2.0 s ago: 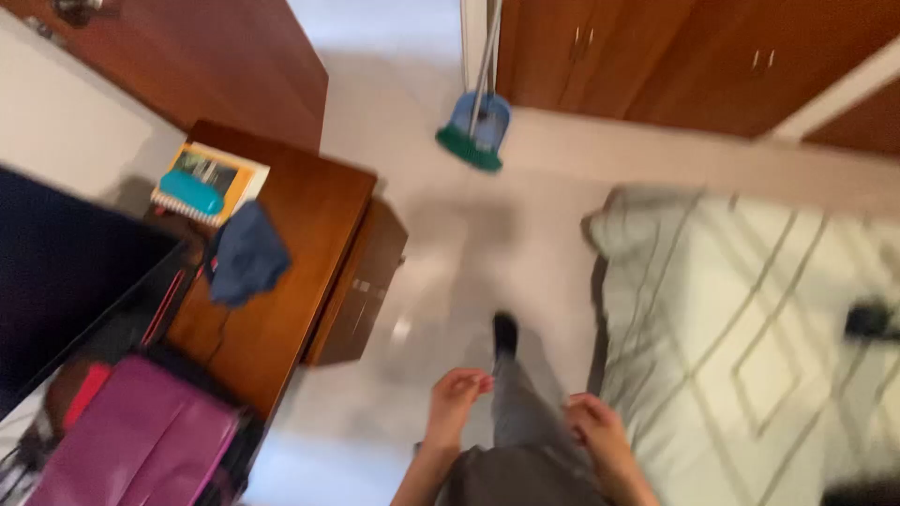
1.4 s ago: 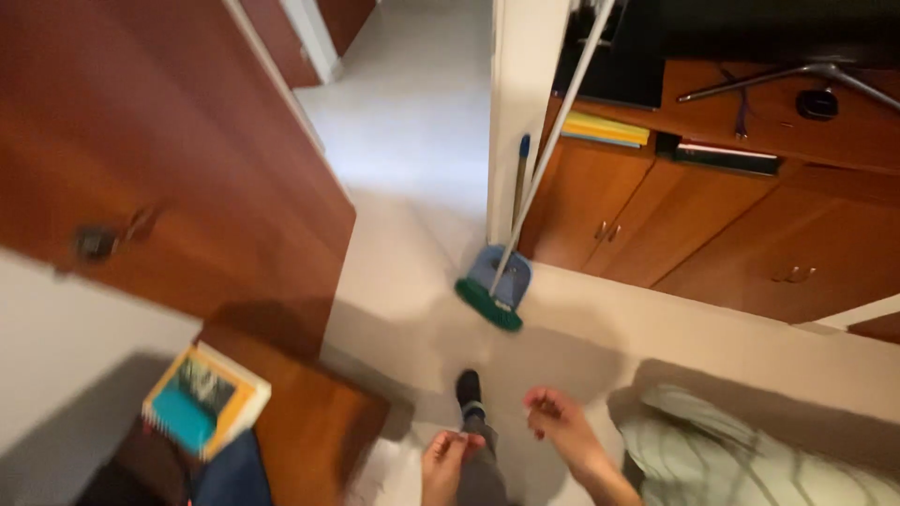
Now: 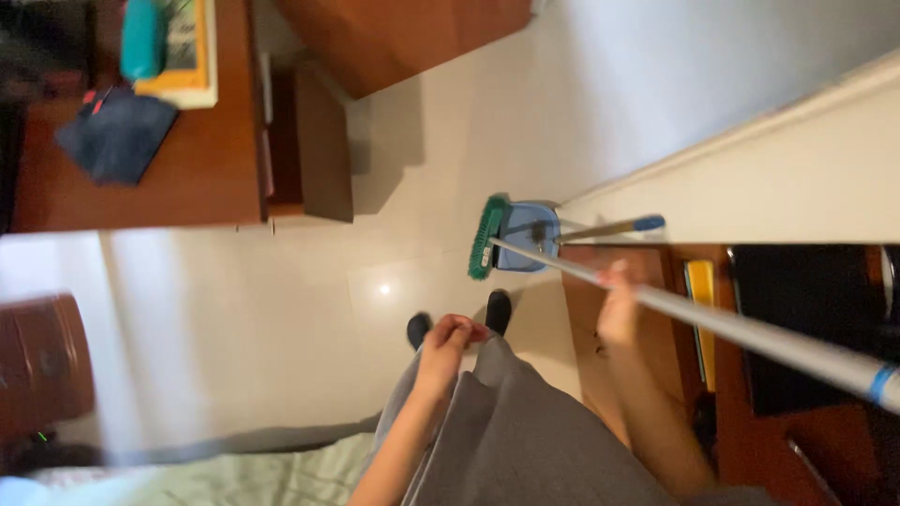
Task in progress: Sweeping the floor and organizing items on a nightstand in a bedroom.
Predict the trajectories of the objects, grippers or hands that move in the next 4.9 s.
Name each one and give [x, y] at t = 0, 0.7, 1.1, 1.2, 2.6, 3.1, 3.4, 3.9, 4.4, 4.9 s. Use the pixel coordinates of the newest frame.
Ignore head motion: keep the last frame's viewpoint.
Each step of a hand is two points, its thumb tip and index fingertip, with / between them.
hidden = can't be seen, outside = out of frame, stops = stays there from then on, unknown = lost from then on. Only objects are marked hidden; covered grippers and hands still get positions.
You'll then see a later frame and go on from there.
green broom with gray handle: [495, 240] [326, 317] [116, 394] [8, 401] [275, 244] [363, 220] [398, 243] [414, 208] [421, 206] [421, 208]
left hand: [464, 324]/[473, 327] [333, 395]/[354, 389] [153, 427]/[177, 435] [65, 444]/[93, 457] [142, 371]/[145, 382] [310, 271]/[306, 276] [371, 269]/[368, 261] [374, 258]/[364, 261] [364, 253]/[363, 249] [366, 256]/[364, 248]
right hand: [621, 266]/[616, 273] [495, 395]/[478, 422] [438, 472]/[397, 501] [397, 466]/[357, 483] [170, 451]/[181, 367] [282, 190]/[272, 152] [412, 157]/[410, 170] [464, 65]/[465, 98] [448, 189]/[466, 192] [474, 169]/[466, 197]

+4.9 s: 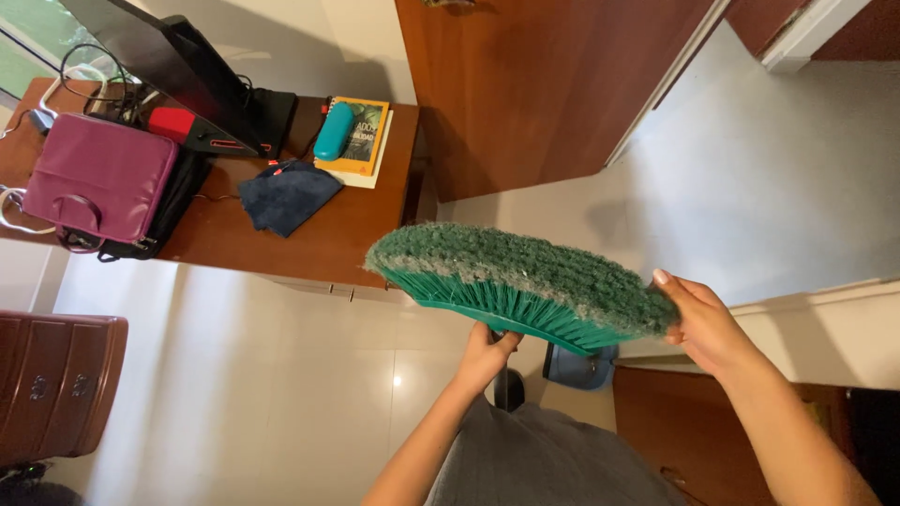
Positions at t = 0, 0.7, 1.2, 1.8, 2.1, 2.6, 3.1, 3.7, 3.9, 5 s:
green broom with gray handle: [509, 301] [500, 299] [520, 293] [528, 301] [525, 293] [536, 290] [540, 284] [535, 296] [539, 261] [519, 298]
left hand: [520, 330]/[516, 323] [522, 330]/[513, 329] [527, 323]/[524, 327] [539, 325]/[529, 338] [538, 325]/[529, 330] [549, 330]/[535, 354] [550, 325]/[536, 349] [548, 327]/[540, 347] [545, 326]/[539, 343] [534, 339]/[516, 360]
right hand: [664, 273]/[648, 294] [695, 256]/[679, 278] [765, 132]/[769, 164] [444, 287]/[449, 245] [462, 228]/[456, 230] [409, 239]/[422, 258] [415, 135]/[403, 153] [369, 354]/[401, 310] [388, 351]/[395, 315] [464, 234]/[458, 239]

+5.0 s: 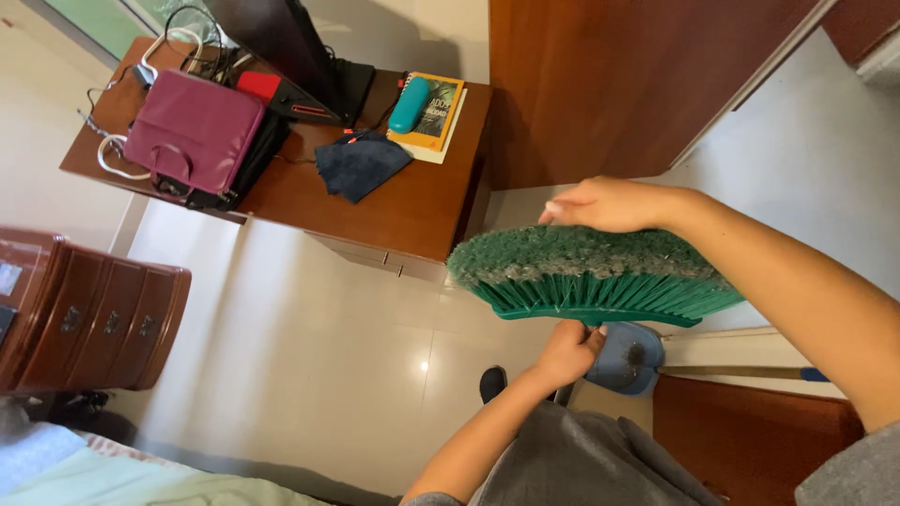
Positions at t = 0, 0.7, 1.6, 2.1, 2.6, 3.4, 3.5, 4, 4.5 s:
green broom with gray handle: [593, 287] [600, 286] [585, 299] [583, 289] [586, 291] [581, 300] [580, 301] [567, 294] [567, 298]
left hand: [606, 329]/[584, 349] [603, 326]/[583, 348] [599, 327]/[586, 342] [594, 324]/[586, 335] [594, 326]/[586, 337] [582, 334]/[583, 333] [581, 334]/[582, 332] [578, 330]/[575, 334] [578, 335]/[574, 337]
right hand: [558, 212]/[546, 218] [632, 106]/[626, 134] [520, 237]/[549, 250] [606, 200]/[615, 204] [647, 157]/[663, 198] [664, 250]/[693, 275] [674, 253]/[704, 282] [804, 225]/[775, 230] [728, 265]/[758, 309]

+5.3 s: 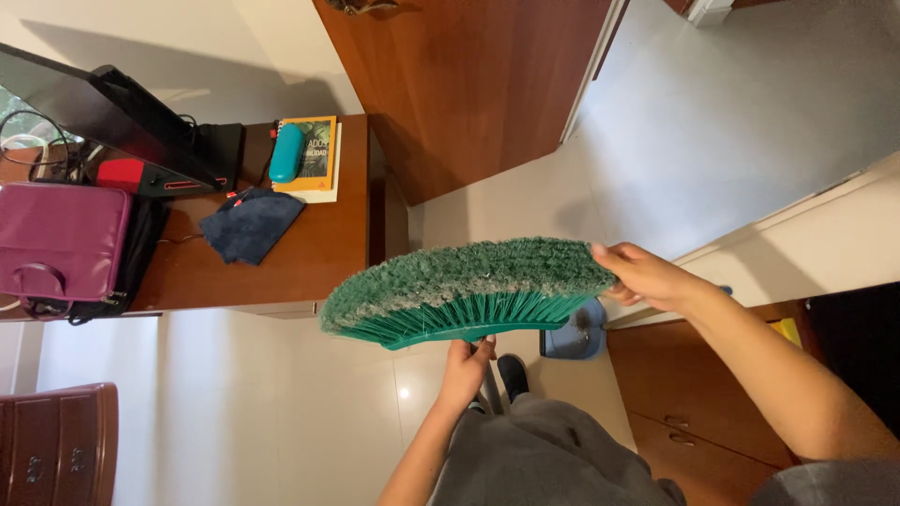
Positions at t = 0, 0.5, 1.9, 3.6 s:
left hand: [492, 338]/[492, 342] [490, 336]/[488, 338] [485, 332]/[483, 333] [477, 329]/[475, 331]
right hand: [597, 246]/[594, 269] [594, 221]/[578, 233] [609, 240]/[595, 234] [800, 202]/[797, 232]

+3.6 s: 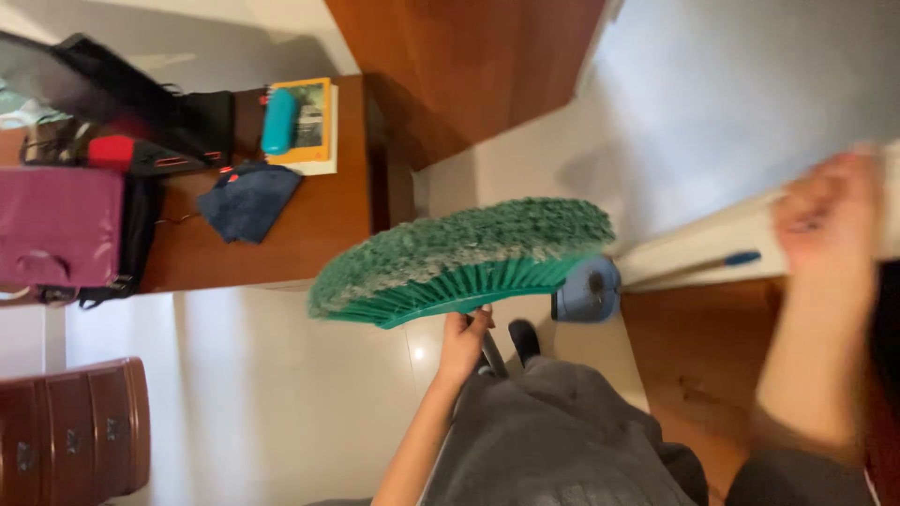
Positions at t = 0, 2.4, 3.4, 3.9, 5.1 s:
green broom with gray handle: [464, 278] outside [394, 465] [335, 464] [209, 354]
left hand: [487, 307]/[486, 309] outside [346, 487]/[356, 471] [241, 503]/[237, 484] outside
right hand: [855, 161]/[849, 196] [460, 363]/[463, 374] [288, 431]/[304, 440] outside outside

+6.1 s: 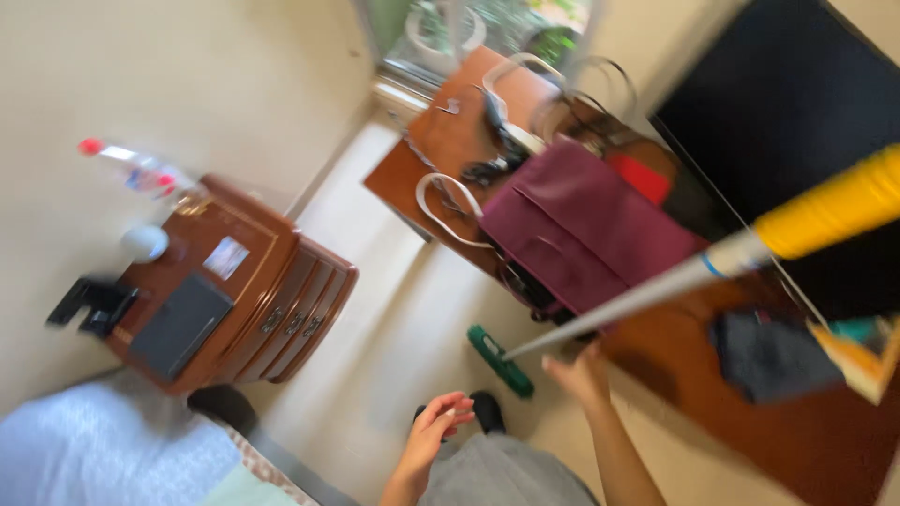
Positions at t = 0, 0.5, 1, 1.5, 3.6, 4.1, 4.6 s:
dark wooden nightstand with drawers: [236, 292] [236, 292] [236, 292] [295, 273] [441, 319] stops
power strip with plugs and cables: hidden hidden hidden hidden [229, 370] [229, 370] [243, 383]
left hand: [449, 411]/[461, 394] [330, 443]/[338, 425] [224, 414]/[213, 421] [213, 385]/[216, 393] [242, 405]/[247, 404] [228, 384]/[212, 379] [242, 388]/[244, 386]
right hand: [544, 361]/[590, 338] [457, 383]/[460, 378] [348, 307]/[356, 294] [335, 218]/[341, 210] [239, 352]/[241, 350] [198, 435]/[194, 432] [204, 449]/[201, 449]

